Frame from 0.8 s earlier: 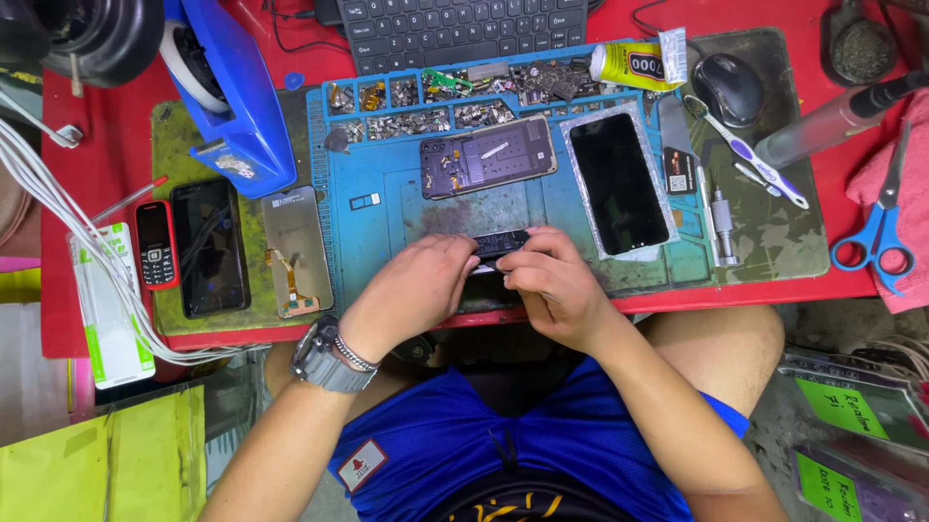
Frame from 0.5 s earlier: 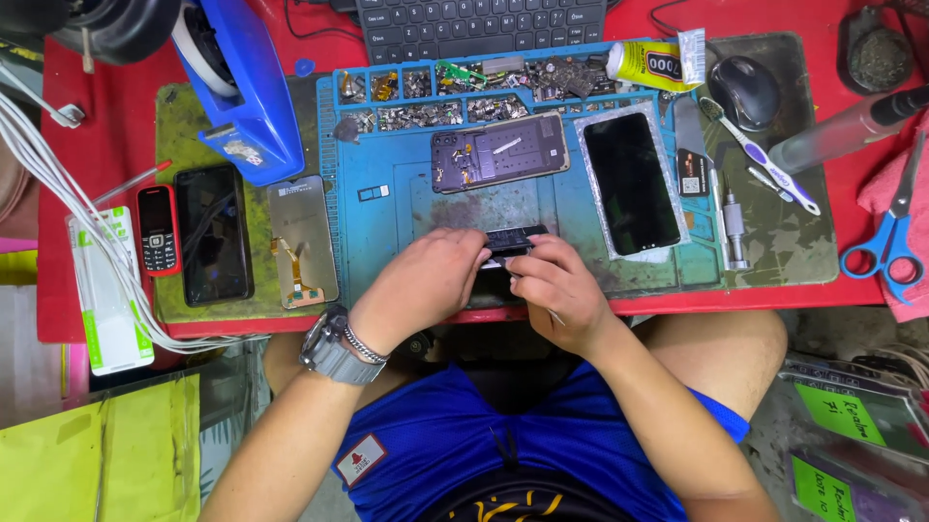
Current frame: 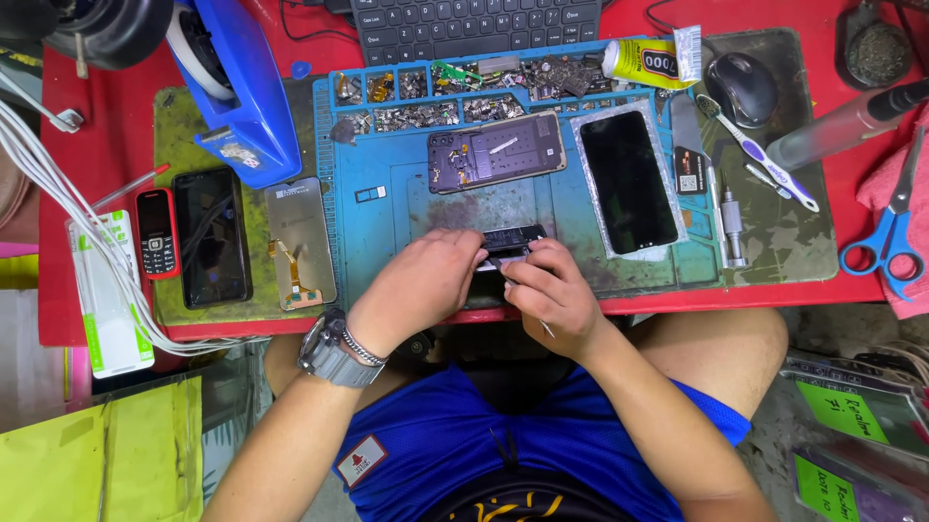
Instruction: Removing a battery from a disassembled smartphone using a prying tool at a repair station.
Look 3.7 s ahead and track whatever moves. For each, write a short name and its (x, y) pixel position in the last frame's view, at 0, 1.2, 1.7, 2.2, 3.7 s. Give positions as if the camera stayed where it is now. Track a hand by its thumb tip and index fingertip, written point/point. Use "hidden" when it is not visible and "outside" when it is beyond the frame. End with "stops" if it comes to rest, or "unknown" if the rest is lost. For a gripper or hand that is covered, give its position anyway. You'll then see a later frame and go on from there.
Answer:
black phone battery: (504, 239) (491, 259) (490, 243) stops
thin metal prying tool: (534, 312) (524, 332) (513, 303) (512, 302) (507, 297)
left hand: (483, 257)/(470, 261) (466, 290)/(467, 256) (462, 254)/(468, 251) (461, 246)/(474, 240) (462, 235)/(469, 239)
right hand: (509, 288)/(501, 293) (507, 315)/(499, 320) (500, 281)/(488, 286) (497, 280)/(487, 287) (503, 293)/(492, 300)

